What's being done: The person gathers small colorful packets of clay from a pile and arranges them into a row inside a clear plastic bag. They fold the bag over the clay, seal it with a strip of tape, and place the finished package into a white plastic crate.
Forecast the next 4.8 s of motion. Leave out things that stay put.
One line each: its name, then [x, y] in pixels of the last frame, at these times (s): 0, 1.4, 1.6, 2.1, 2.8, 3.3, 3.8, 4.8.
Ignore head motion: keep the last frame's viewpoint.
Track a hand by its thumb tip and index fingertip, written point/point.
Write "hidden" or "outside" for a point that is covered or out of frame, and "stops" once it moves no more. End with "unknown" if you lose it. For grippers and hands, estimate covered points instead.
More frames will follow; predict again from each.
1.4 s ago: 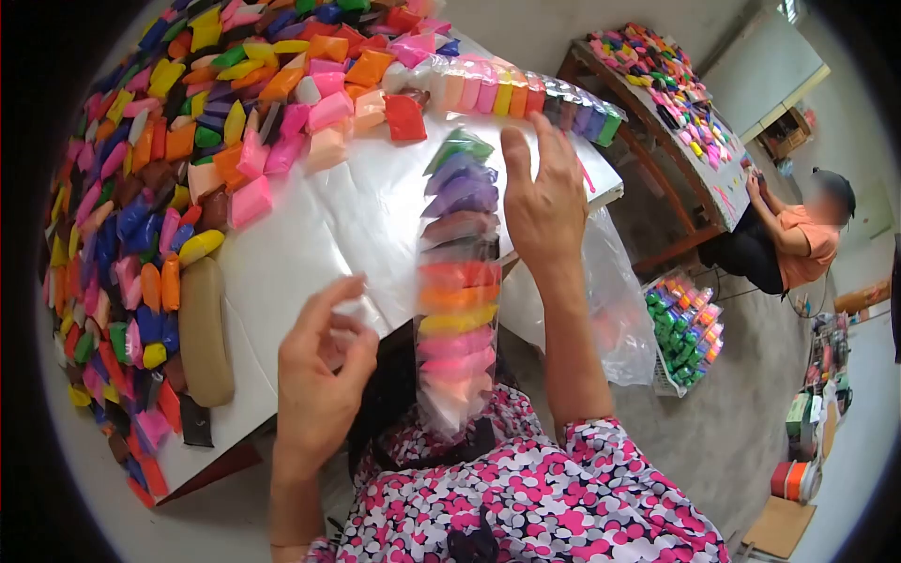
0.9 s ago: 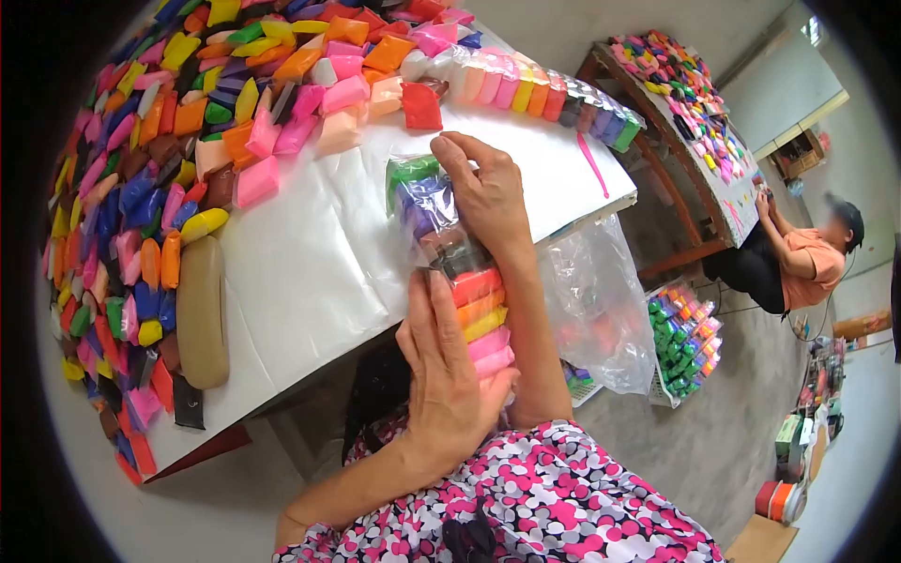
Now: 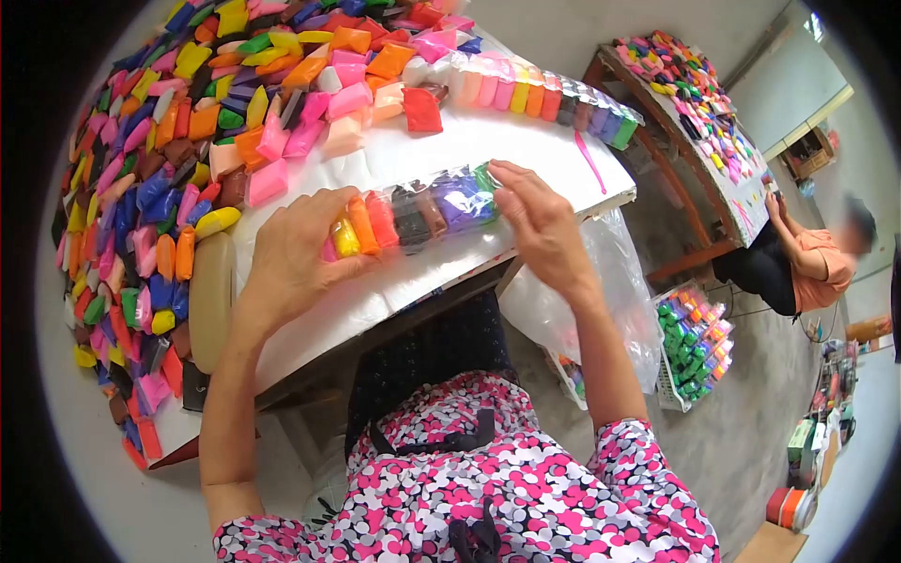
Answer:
clear plastic bag of colorful clay packets: [391, 221] [370, 250] [370, 258] [368, 252] [360, 242] [369, 248] [383, 238] [356, 225]
left hand: [362, 263]/[349, 196] [326, 287]/[315, 214] [332, 289]/[315, 220] [342, 292]/[314, 227] [389, 267]/[383, 214] [405, 279]/[400, 223] [422, 269]/[414, 175] [421, 266]/[418, 242]
right hand: [491, 198]/[494, 169] [477, 264]/[473, 213] [469, 277]/[453, 175] [457, 269]/[436, 208] [456, 272]/[452, 182] [484, 294]/[471, 192] [489, 237]/[501, 185] [486, 237]/[484, 206]

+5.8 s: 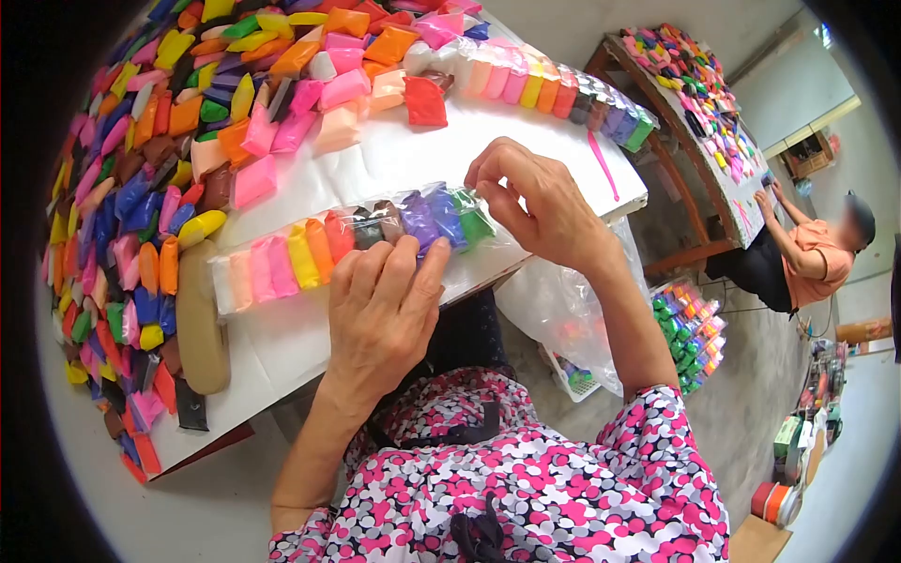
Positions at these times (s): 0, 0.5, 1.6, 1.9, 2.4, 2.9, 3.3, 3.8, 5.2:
clear plastic bag of colorful clay packets: [349, 242] [348, 243] [344, 233] [347, 230] [344, 226] [346, 226] [335, 239] [357, 233] [367, 231]
left hand: [431, 290]/[445, 241] [443, 281]/[457, 231] [445, 257]/[437, 178] [436, 268]/[434, 217] [414, 265]/[411, 227] [410, 270]/[418, 234] [420, 268]/[411, 193] [451, 261]/[427, 199] [453, 266]/[435, 213]
right hand: [482, 196]/[491, 185] [474, 208]/[478, 194] [474, 123]/[483, 108] [459, 170]/[453, 166] [405, 171]/[402, 158] [397, 114]/[395, 110] [436, 179]/[417, 149] [486, 194]/[459, 176] [498, 196]/[482, 189]

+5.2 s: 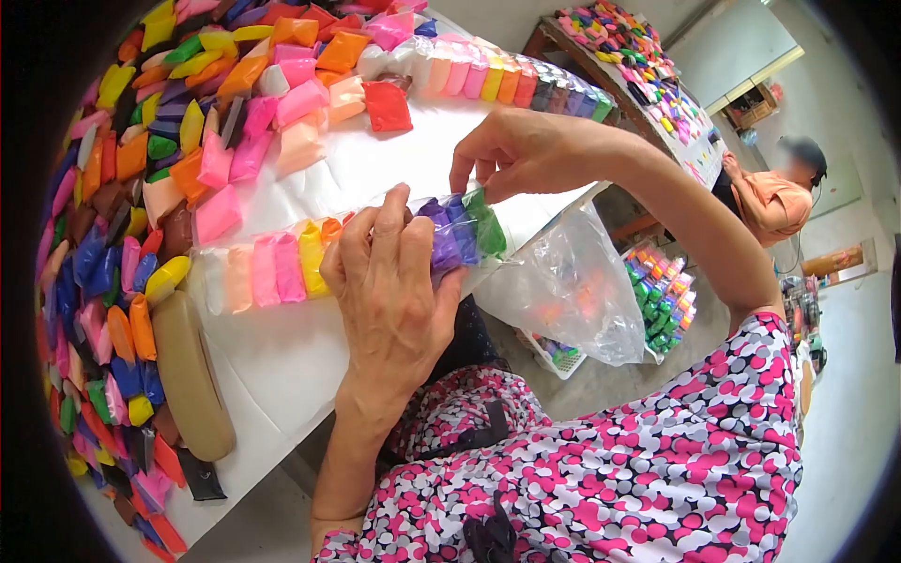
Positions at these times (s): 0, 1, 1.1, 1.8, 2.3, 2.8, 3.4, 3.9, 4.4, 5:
clear plastic bag of colorful clay packets: [355, 252] [358, 254] [359, 255] [360, 252] [356, 254] [357, 252] [358, 249] [361, 246] [370, 236] [355, 239]
left hand: [450, 273]/[429, 223] [448, 273]/[423, 218] [445, 274]/[424, 216] [447, 274]/[433, 205] unknown
right hand: [485, 196]/[465, 191] [461, 187]/[451, 187] [456, 191]/[449, 191] [499, 182]/[464, 186] [494, 187]/[470, 196] [469, 181]/[478, 183] [489, 194]/[461, 165] [500, 243]/[479, 193] [491, 237]/[477, 183] [482, 230]/[482, 180]

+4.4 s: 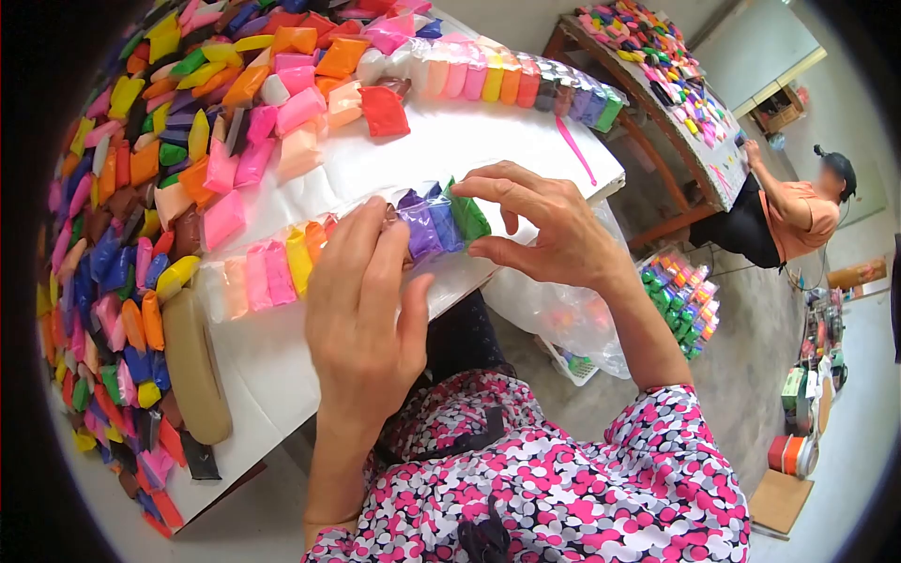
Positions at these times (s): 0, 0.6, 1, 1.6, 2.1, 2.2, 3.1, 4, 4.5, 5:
clear plastic bag of colorful clay packets: [346, 248] [338, 249] [335, 246] [333, 245] [327, 246] stops
left hand: [411, 274]/[397, 218] [439, 288]/[437, 229] [451, 271]/[470, 210] [440, 247]/[457, 190] [431, 243]/[447, 189] [430, 244]/[444, 191] [425, 250]/[422, 200] [350, 277]/[345, 228] [368, 283]/[336, 212] [338, 342]/[284, 265]
right hand: [476, 247]/[457, 191] [467, 239]/[463, 188] [465, 237]/[456, 188] [460, 158]/[456, 141] [452, 168]/[450, 157] [454, 172]/[451, 162] [465, 216]/[462, 201] [482, 220]/[481, 212] [375, 233]/[366, 150] [459, 260]/[482, 185]

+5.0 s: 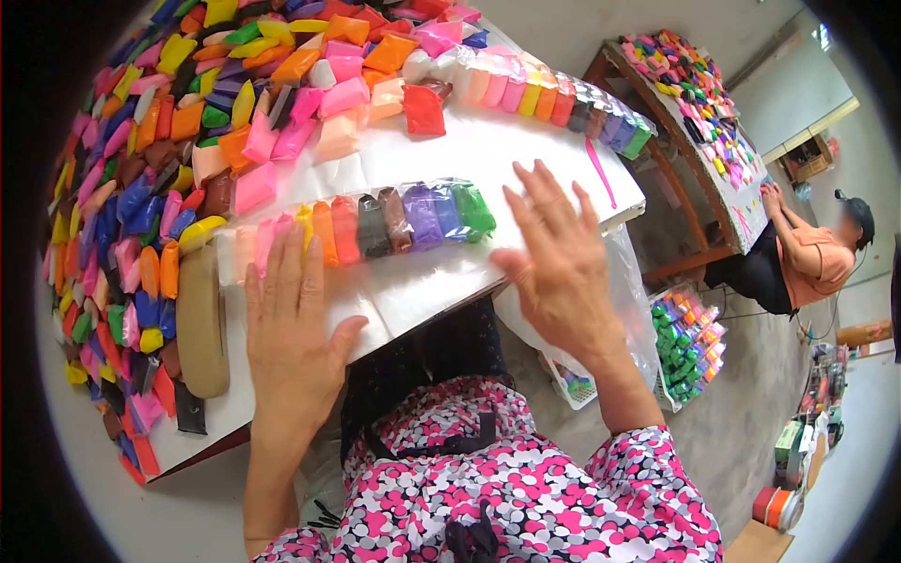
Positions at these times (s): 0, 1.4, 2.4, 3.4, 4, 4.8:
clear plastic bag of colorful clay packets: [352, 229] [348, 228] [353, 282] [406, 257] [388, 263] [392, 277]
left hand: [350, 320]/[312, 235] [282, 268]/[265, 204] [271, 344]/[253, 286] [374, 306]/[362, 240] [290, 347]/[263, 286] [315, 332]/[206, 287]
right hand: [480, 257]/[511, 190] [426, 220]/[438, 153] [468, 274]/[462, 219] [406, 310]/[380, 225] [489, 271]/[491, 186] [480, 308]/[487, 171]

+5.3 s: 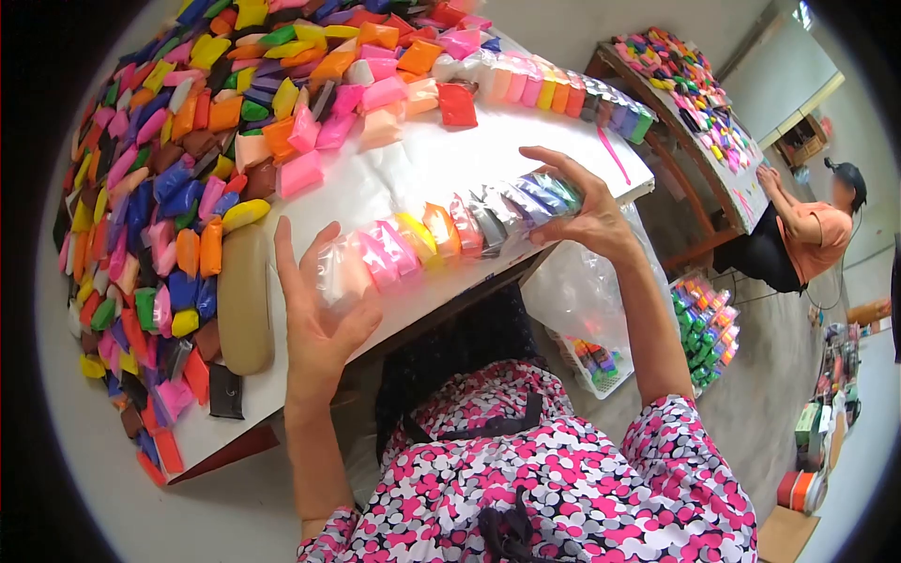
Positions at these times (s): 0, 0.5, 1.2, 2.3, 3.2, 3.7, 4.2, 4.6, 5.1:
clear plastic bag of colorful clay packets: [458, 229] [458, 237] [460, 237] [467, 215] [455, 221] [465, 259] [690, 408] [687, 427] [656, 351]
left hand: [383, 311]/[295, 218] [369, 334]/[352, 282] [379, 308]/[352, 275] [416, 282]/[381, 242] [384, 292]/[365, 234] [406, 300]/[344, 240] [683, 409]/[661, 329] [625, 263]/[669, 234] [592, 264]/[633, 221]
right hand: [531, 243]/[523, 152] [545, 227]/[542, 141] [547, 227]/[544, 149] [495, 242]/[501, 191] [558, 173]/[553, 163] [524, 260]/[505, 188] [697, 439]/[711, 410] [703, 454]/[707, 448] [666, 364]/[674, 362]

